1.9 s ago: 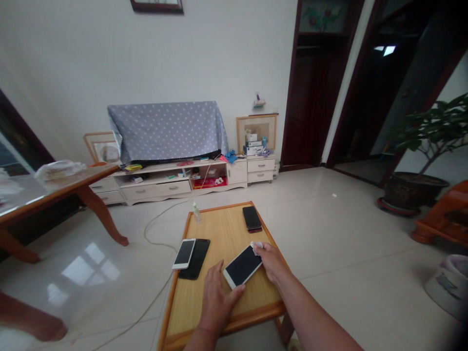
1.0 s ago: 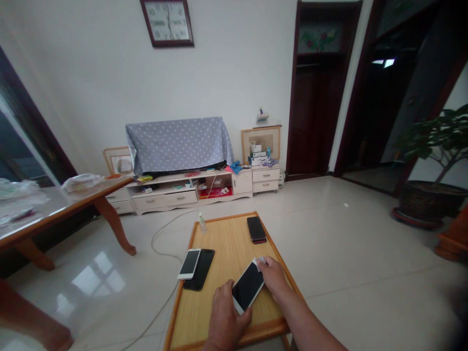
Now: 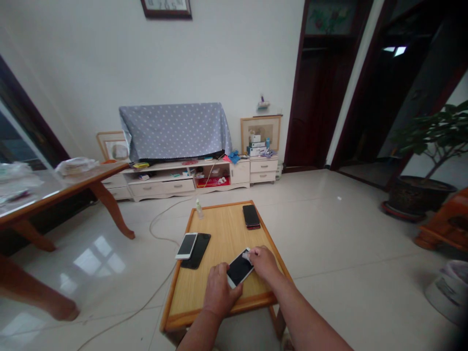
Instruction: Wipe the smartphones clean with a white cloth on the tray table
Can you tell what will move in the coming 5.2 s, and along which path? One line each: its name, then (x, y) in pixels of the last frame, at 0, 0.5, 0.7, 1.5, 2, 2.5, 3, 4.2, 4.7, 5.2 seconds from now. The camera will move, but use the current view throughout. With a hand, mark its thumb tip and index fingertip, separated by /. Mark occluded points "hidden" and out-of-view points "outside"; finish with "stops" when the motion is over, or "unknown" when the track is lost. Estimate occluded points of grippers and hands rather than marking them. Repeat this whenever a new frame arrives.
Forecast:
small white cloth: (247, 254) (244, 255) (245, 256) (241, 259) (236, 255) (241, 251) (239, 252) (226, 276) stops
left hand: (237, 284)/(231, 270) (236, 284)/(228, 263) (236, 283)/(226, 261) (232, 291)/(222, 265) (230, 289)/(221, 265) (231, 288)/(221, 264) (231, 286)/(222, 264) (222, 288)/(224, 268) stops
right hand: (252, 255)/(250, 258) (251, 256)/(247, 255) (254, 254)/(249, 248) (240, 268)/(238, 258) (234, 265)/(233, 258) (238, 260)/(238, 253) (235, 262)/(237, 255) (227, 293)/(223, 280) unknown

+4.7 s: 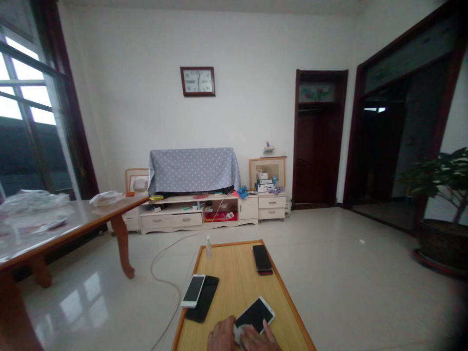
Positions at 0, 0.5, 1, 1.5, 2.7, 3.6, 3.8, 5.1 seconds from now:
small white cloth: (241, 332) (242, 331) (243, 330) (243, 330) (262, 303) (244, 308) (237, 321) (262, 305)
left hand: (234, 345)/(235, 322) (237, 349)/(235, 322) (239, 348)/(236, 321) (240, 348)/(237, 321) (243, 347)/(236, 317) (244, 343)/(233, 309) (240, 339)/(235, 311) (245, 344)/(236, 312)

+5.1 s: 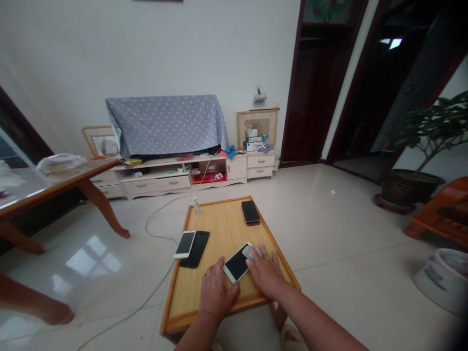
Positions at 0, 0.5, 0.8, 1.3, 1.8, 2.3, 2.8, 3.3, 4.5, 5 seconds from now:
small white cloth: (248, 252) (252, 255) (237, 276) (241, 275) (241, 275) (240, 274) (236, 272) (231, 271) (243, 247) (250, 247)
right hand: (247, 263)/(248, 251) (249, 266)/(250, 255) (237, 286)/(235, 272) (240, 282)/(239, 269) (238, 284)/(237, 274) (236, 283)/(235, 271) (233, 282)/(231, 269) (228, 282)/(224, 275) (243, 254)/(242, 243) (247, 258)/(247, 245)

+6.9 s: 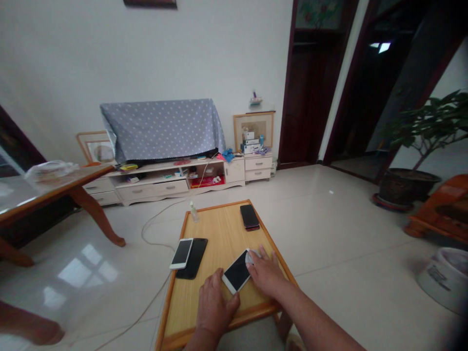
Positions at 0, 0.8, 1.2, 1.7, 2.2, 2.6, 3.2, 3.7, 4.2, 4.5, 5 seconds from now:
small white cloth: (249, 257) (229, 275) (232, 270) (238, 268) (247, 268) (257, 263) (259, 266) (258, 268) (242, 287) (255, 268) (241, 284)
right hand: (249, 264)/(248, 253) (229, 285)/(224, 270) (235, 277)/(230, 264) (238, 280)/(234, 264) (246, 279)/(243, 265) (257, 272)/(254, 260) (259, 279)/(254, 266) (261, 278)/(255, 266) (246, 299)/(238, 288) (252, 279)/(249, 270) (239, 295)/(234, 290)

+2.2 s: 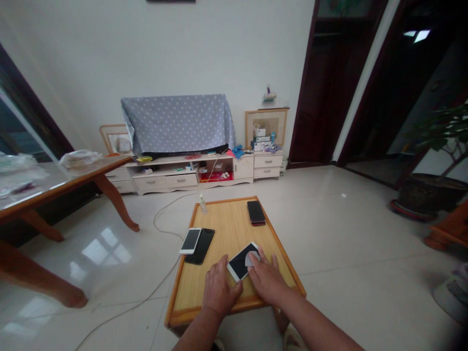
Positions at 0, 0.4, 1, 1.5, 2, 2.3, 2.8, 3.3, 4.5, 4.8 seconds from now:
small white cloth: (251, 258) (261, 255) (263, 258) (262, 259) (246, 274) (259, 259) (244, 272) (229, 266) (231, 264) (249, 246)
right hand: (250, 268)/(248, 256) (260, 263)/(258, 253) (262, 270)/(258, 258) (264, 269)/(258, 257) (249, 285)/(242, 276) (255, 269)/(252, 261) (243, 281)/(238, 277) (230, 277)/(223, 263) (236, 272)/(229, 258) (251, 254)/(247, 243)

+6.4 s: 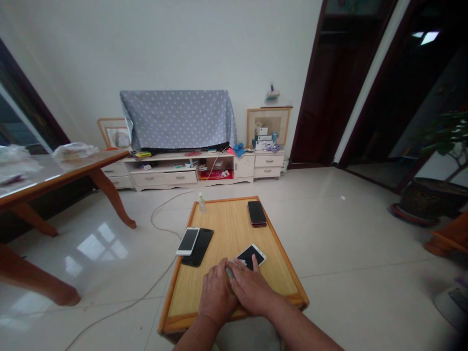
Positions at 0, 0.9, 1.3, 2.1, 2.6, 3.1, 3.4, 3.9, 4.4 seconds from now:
small white cloth: (230, 271) (236, 275) (258, 260) (247, 269) (241, 269) (235, 268) (243, 260) (231, 268) (244, 252)
right hand: (233, 276)/(228, 261) (237, 289)/(230, 272) (255, 274)/(250, 260) (244, 281)/(239, 270) (238, 280)/(233, 268) (237, 278)/(230, 265) (243, 268)/(237, 258) (239, 276)/(228, 265) (244, 264)/(238, 250)

